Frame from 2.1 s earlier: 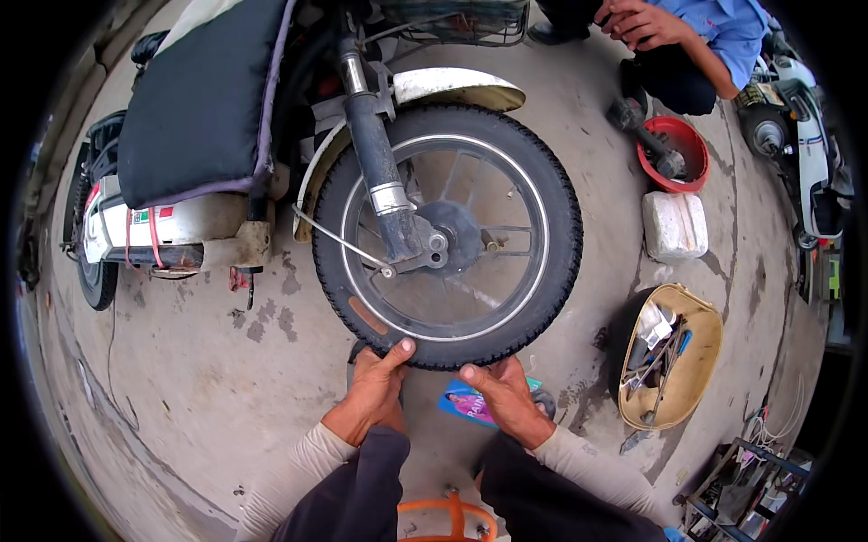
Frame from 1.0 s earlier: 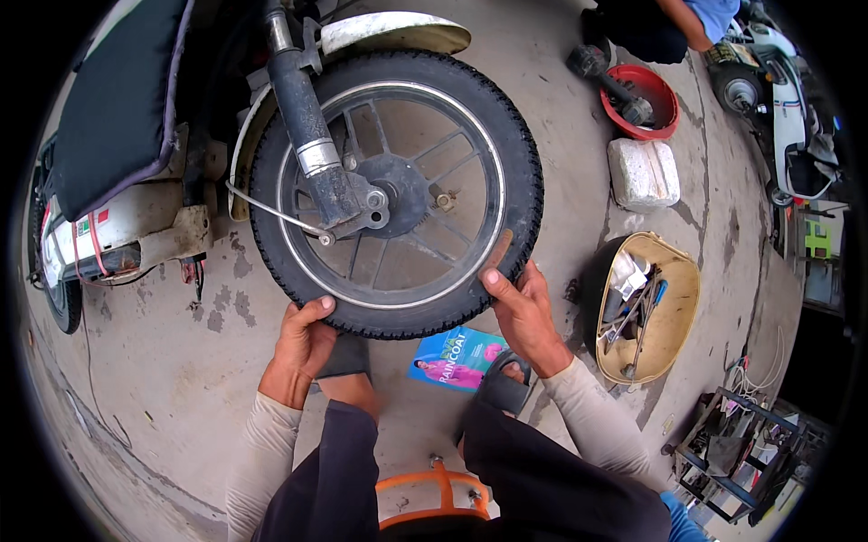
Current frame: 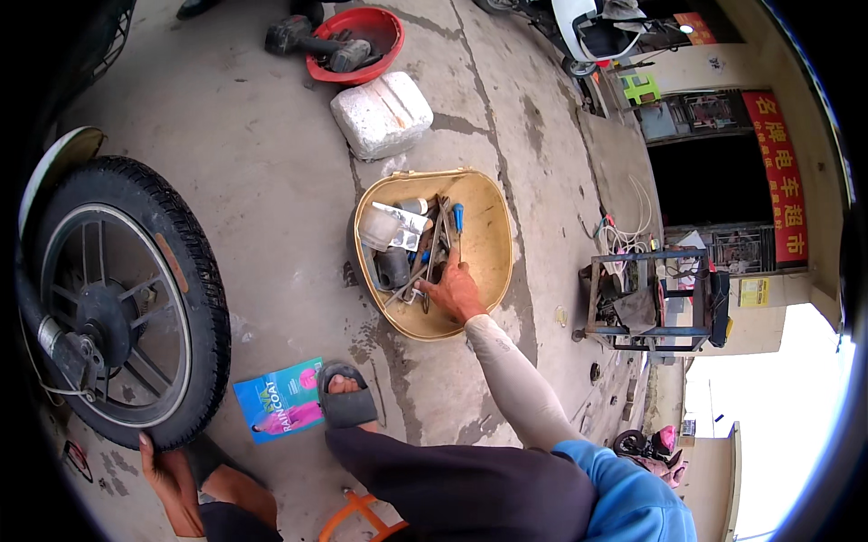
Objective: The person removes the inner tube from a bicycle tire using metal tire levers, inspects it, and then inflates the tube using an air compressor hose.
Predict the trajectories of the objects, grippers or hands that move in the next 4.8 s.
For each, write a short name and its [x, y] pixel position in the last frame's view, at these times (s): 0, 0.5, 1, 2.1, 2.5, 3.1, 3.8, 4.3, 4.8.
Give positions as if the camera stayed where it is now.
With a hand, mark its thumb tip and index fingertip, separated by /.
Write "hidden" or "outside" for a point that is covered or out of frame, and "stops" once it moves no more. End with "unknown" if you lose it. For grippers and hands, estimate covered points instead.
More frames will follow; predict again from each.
flat dark steel tire lever: [435, 244] [478, 242] [437, 366] [555, 409] [627, 471] [542, 503] outside [263, 523] [250, 490]
curved silver tire lever: [446, 237] [483, 232] hidden outside outside outside hidden outside [280, 541]
left hand: [136, 436]/[144, 410] [138, 469]/[147, 447] [195, 505]/[182, 493] outside outside outside unknown
right hand: [420, 288]/[458, 249] [467, 264]/[471, 257] [402, 365]/[399, 342] [494, 404]/[492, 401] [560, 456]/[562, 447] [531, 487]/[533, 487] outside [255, 507]/[258, 508] [250, 479]/[250, 479]

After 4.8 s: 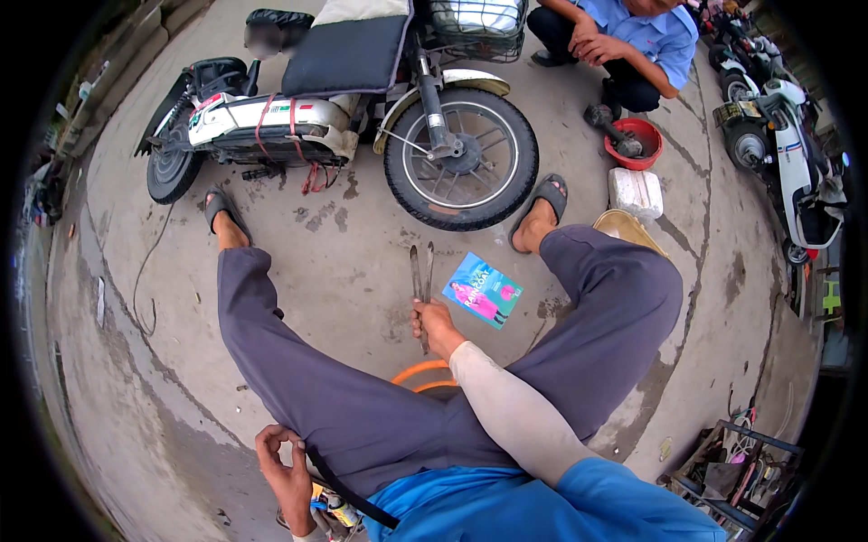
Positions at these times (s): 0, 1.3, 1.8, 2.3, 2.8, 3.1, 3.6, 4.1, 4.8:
flat dark steel tire lever: [416, 295] hidden hidden hidden [430, 264] [430, 264] [430, 264] [430, 264] [452, 270]
curved silver tire lever: [429, 294] [468, 278] [506, 277] [490, 261] [487, 237] [478, 157] [481, 215] [412, 268] [392, 242]
left hand: [299, 447]/[282, 429] [420, 229]/[412, 236] [448, 224]/[446, 223] [464, 230]/[466, 225] [468, 233]/[469, 226] [472, 230]/[474, 224] [457, 241]/[476, 249] [425, 269]/[423, 267] [447, 280]/[444, 276]
right hand: [414, 301]/[412, 302] [456, 298]/[463, 289] [509, 313]/[509, 303] [504, 310]/[508, 289] [509, 281]/[507, 260] [512, 153]/[514, 161] [527, 245]/[541, 246] [466, 323]/[458, 300] [476, 289]/[484, 273]

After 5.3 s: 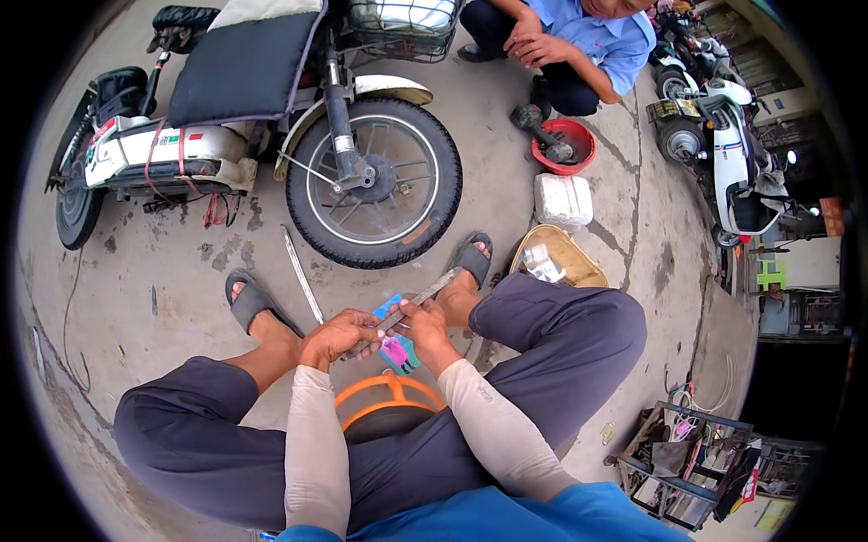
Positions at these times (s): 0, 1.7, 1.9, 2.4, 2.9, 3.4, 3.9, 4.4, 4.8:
flat dark steel tire lever: [400, 314] [401, 290] [394, 289] [312, 247] [351, 181] [373, 177] [339, 187] [305, 176] [298, 190]
left hand: [384, 333]/[388, 334] [382, 254]/[379, 246] [382, 254]/[380, 246] [381, 256]/[382, 246] [373, 257]/[371, 249] [346, 249]/[353, 247] [330, 245]/[336, 246] [358, 244]/[359, 245] [327, 252]/[337, 250]
right hand: [406, 299]/[405, 301] [433, 332]/[433, 310] [432, 328]/[431, 297] [397, 253]/[405, 244] [398, 140]/[418, 140] [424, 144]/[436, 146] [432, 185]/[439, 192] [384, 236]/[384, 251] [336, 228]/[345, 250]

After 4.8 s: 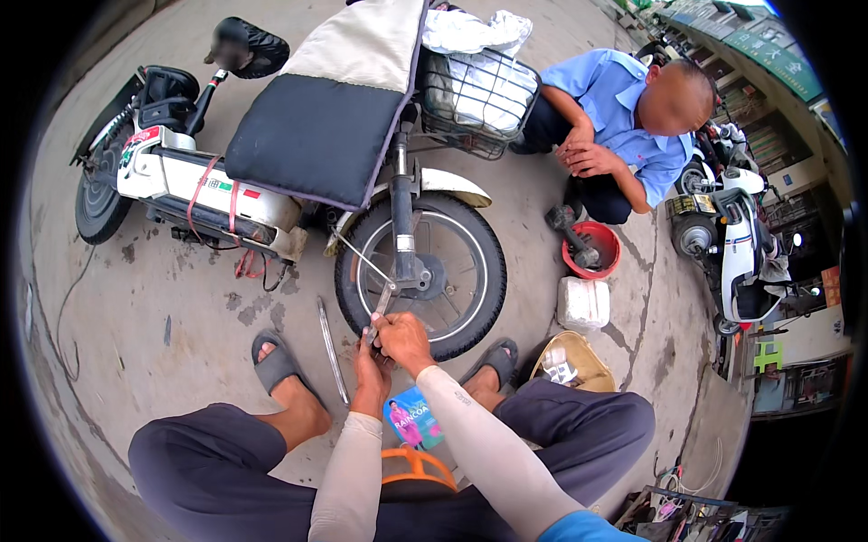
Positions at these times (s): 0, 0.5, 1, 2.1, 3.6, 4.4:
flat dark steel tire lever: [382, 306] [436, 264] stops
left hand: [363, 332]/[372, 331] [345, 304]/[351, 306] [372, 309]/[369, 307] [348, 293]/[351, 297] [350, 374]/[336, 363] [356, 369]/[349, 355]
right hand: [379, 313]/[383, 335] [468, 311]/[487, 303] [477, 314]/[480, 311] [468, 329]/[476, 322] [415, 362]/[407, 370] [434, 443]/[435, 424]

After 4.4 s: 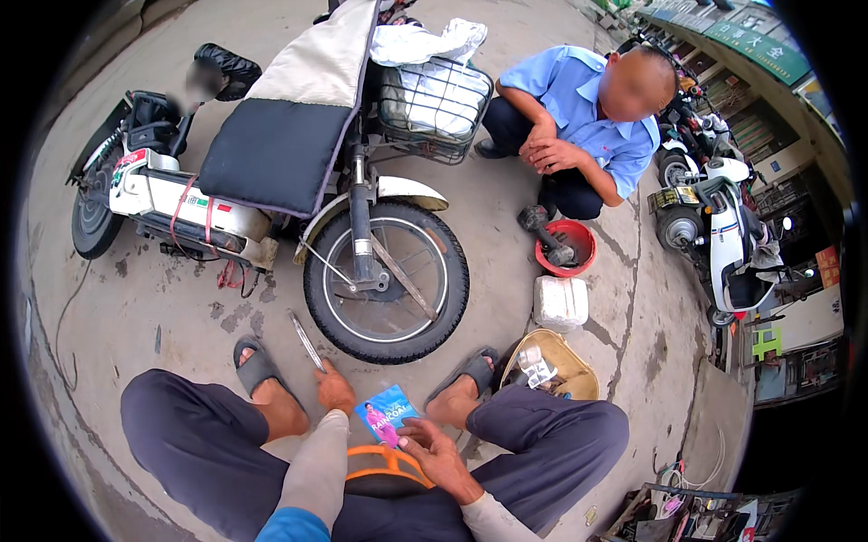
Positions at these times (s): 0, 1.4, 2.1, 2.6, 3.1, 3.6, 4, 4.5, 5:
curved silver tire lever: [313, 352] [371, 420] [466, 367] [450, 383] [432, 385] [429, 377] [434, 394] [430, 370] [433, 393]
left hand: [334, 375]/[326, 362] [367, 420]/[364, 418] [357, 346]/[340, 353] [392, 346]/[387, 342] [399, 348]/[395, 340] [405, 352]/[401, 345] [395, 349]/[391, 340] [400, 352]/[397, 343] [398, 349]/[390, 340]
right hand: [402, 442]/[404, 423] [388, 411]/[381, 385] [446, 393]/[446, 392] [453, 408]/[462, 387] [448, 414]/[447, 394] [442, 404]/[443, 383] [446, 424]/[441, 400] [442, 373]/[434, 363] [447, 427]/[446, 407]

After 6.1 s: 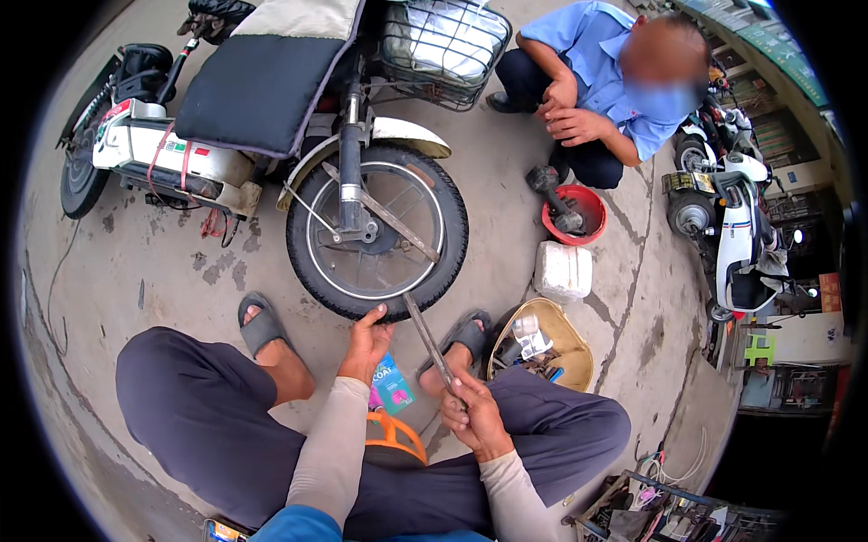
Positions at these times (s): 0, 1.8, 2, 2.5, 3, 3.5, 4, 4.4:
curved silver tire lever: [433, 350] [452, 358] [456, 357] [473, 336] [438, 340] [418, 336] [423, 345] [409, 345]
left hand: [382, 308]/[377, 296] [360, 289]/[360, 287] [330, 274]/[329, 276] [321, 279]/[323, 277] [387, 305]/[382, 294] [390, 310]/[383, 300] [392, 306]/[386, 296] [394, 304]/[389, 295]
right hand: [457, 383]/[441, 365] [456, 365]/[445, 352] [453, 361]/[446, 357] [475, 318]/[471, 297] [447, 364]/[447, 340] [428, 368]/[421, 336] [430, 377]/[429, 350] [413, 372]/[419, 356]

